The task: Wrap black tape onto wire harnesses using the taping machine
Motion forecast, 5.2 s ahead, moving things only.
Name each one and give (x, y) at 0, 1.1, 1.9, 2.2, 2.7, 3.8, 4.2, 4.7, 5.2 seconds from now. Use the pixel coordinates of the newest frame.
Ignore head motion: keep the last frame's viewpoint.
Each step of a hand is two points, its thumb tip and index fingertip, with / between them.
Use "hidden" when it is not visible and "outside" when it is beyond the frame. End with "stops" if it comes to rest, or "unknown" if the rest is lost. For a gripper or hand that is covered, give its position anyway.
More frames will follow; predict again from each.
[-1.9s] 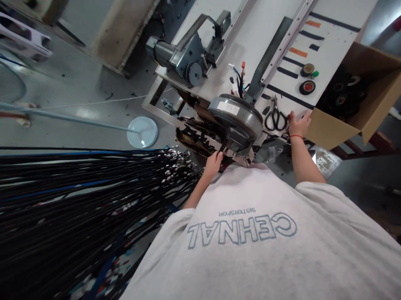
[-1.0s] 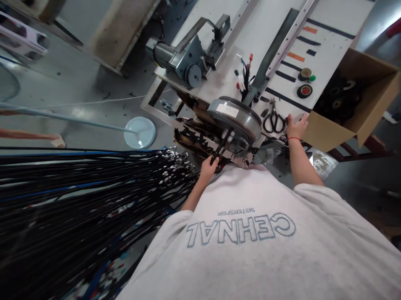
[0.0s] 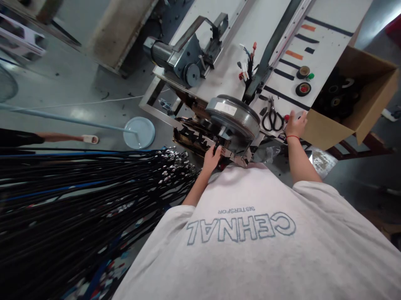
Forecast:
black wire harness with colored connectors: hidden (220, 142) (216, 152) (218, 145) (219, 141) (221, 139) (219, 137) (221, 136) (225, 132)
right hand: (290, 113)/(302, 111) (289, 112)/(302, 111) (288, 114)/(302, 112) (287, 115)/(301, 113) (290, 114)/(300, 113) (286, 110)/(299, 106) (220, 83)/(225, 96) (243, 94)/(236, 112) (267, 131)/(271, 126)

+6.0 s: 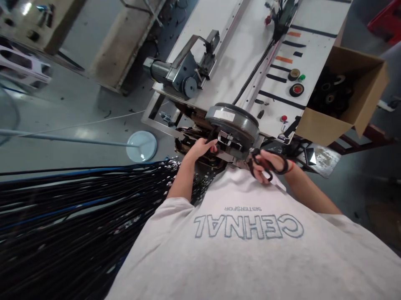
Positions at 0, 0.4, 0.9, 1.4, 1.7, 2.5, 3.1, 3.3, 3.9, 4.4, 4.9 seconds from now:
black wire harness with colored connectors: (219, 142) (220, 142) (224, 139) (224, 144) (222, 154) (218, 144) (221, 146) (222, 144) (223, 148) (223, 151) (222, 152)
black-handled scissors: (263, 163) (268, 126) stops
left hand: (215, 137)/(214, 147) (217, 138)/(220, 134) (223, 142)/(227, 139) (230, 148)/(224, 155) (226, 177)/(221, 182) (214, 145)/(216, 153) (222, 149)/(223, 154) (223, 148)/(225, 152) (218, 163)/(218, 170) (218, 164)/(217, 170) (224, 156)/(224, 158)
right hand: (258, 147)/(260, 167) (265, 133)/(269, 135) (293, 89)/(298, 82) (290, 92)/(297, 84) (289, 93)/(297, 83) (224, 148)/(222, 141) (226, 144)/(219, 140) (224, 141)/(217, 137) (283, 113)/(300, 106) (284, 114)/(303, 115) (284, 114)/(302, 114)

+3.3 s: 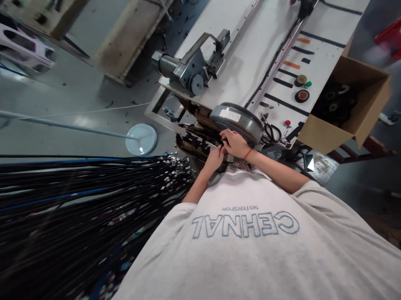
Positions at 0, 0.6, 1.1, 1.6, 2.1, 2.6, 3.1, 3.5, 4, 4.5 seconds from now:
black wire harness with colored connectors: (224, 144) (224, 148) (224, 151) (223, 151) (222, 149) (223, 151) (225, 148) (222, 148) (222, 151) (221, 157)
left hand: (225, 148)/(226, 152) (218, 162)/(217, 170) (218, 163)/(216, 170) (225, 156)/(224, 158) (225, 153)/(223, 156) (218, 164)/(215, 169) (226, 152)/(224, 157) (224, 153)/(223, 157) (218, 170)/(217, 174) (216, 170)/(213, 177)
right hand: (226, 141)/(220, 136) (287, 118)/(303, 113) (287, 119)/(305, 121) stops

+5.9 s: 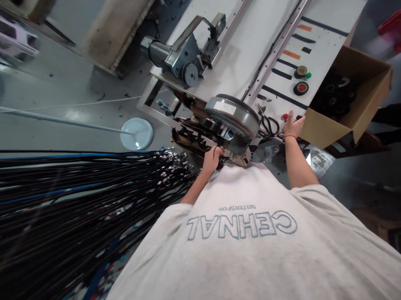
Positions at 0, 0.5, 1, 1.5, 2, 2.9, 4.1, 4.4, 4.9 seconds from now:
black wire harness with colored connectors: (219, 144) (221, 146) (219, 141) (224, 142) (218, 144) (218, 147) (218, 145) (220, 143) (222, 134)
left hand: (219, 148)/(221, 155) (221, 159)/(219, 166) (218, 152)/(216, 158) (220, 146)/(222, 153) (222, 149)/(221, 154) (219, 152)/(217, 157) (213, 163)/(216, 164) (217, 151)/(218, 150) (222, 138)/(226, 141)
right hand: (291, 111)/(304, 115) (286, 113)/(304, 115) (286, 111)/(303, 114) (287, 112)/(303, 114) (288, 111)/(303, 114) (287, 112)/(303, 114) (288, 112)/(304, 114) (287, 112)/(305, 114) (283, 105)/(297, 99)

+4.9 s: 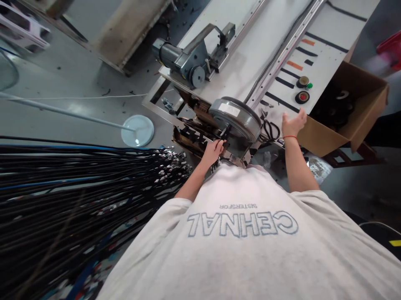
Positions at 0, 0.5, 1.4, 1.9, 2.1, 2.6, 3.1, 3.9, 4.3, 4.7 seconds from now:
black wire harness with colored connectors: (223, 136) (222, 135) (213, 131) (212, 133) (212, 131) (227, 143) (227, 143) (224, 154) (222, 151) (220, 151)
black-handled scissors: (268, 127) (259, 134) (233, 154) (268, 131) (271, 122) stops
left hand: (223, 140)/(227, 143) (223, 132)/(223, 135) (211, 128)/(207, 121) (209, 128)/(207, 135) (210, 130)/(206, 137) (228, 145)/(216, 154) (230, 147)/(233, 148) (202, 184)/(209, 183) (228, 141)/(230, 147) (220, 149)/(218, 161)
right hand: (284, 112)/(298, 107) (216, 91)/(225, 103) (226, 140)/(223, 161) (262, 135)/(263, 141) (266, 131)/(268, 130) (232, 138)/(230, 143) (226, 137)/(234, 142) (230, 134)/(227, 134) (201, 190)/(201, 187) (214, 161)/(210, 157)

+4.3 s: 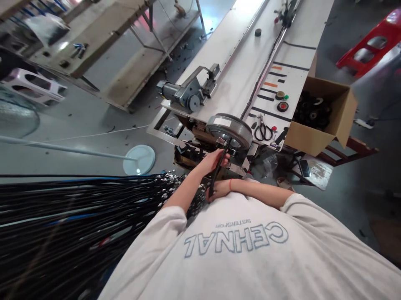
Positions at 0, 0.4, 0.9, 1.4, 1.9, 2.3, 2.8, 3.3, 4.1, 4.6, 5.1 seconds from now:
black wire harness with colored connectors: (221, 160) (219, 160) (216, 162) (216, 171) (221, 154) (220, 162) (215, 156) (145, 199) (160, 174) (154, 171) (152, 170)
dark metal sliding clamp with long lever: (290, 13) (290, 13) (290, 13) (290, 13) (290, 13) (248, 92) (247, 98) (247, 82) stops
left hand: (226, 151)/(228, 156) (219, 158)/(219, 171) (216, 171)/(218, 176) (202, 177)/(208, 183) (222, 153)/(223, 161) (212, 174)/(211, 192) (207, 161)/(212, 171) (134, 211)/(165, 211) (150, 177)/(173, 189) (138, 174)/(164, 188) (141, 182)/(168, 190)
right hand: (206, 201)/(206, 199) (215, 170)/(211, 167) (216, 159)/(216, 156) (216, 148)/(225, 159) unknown

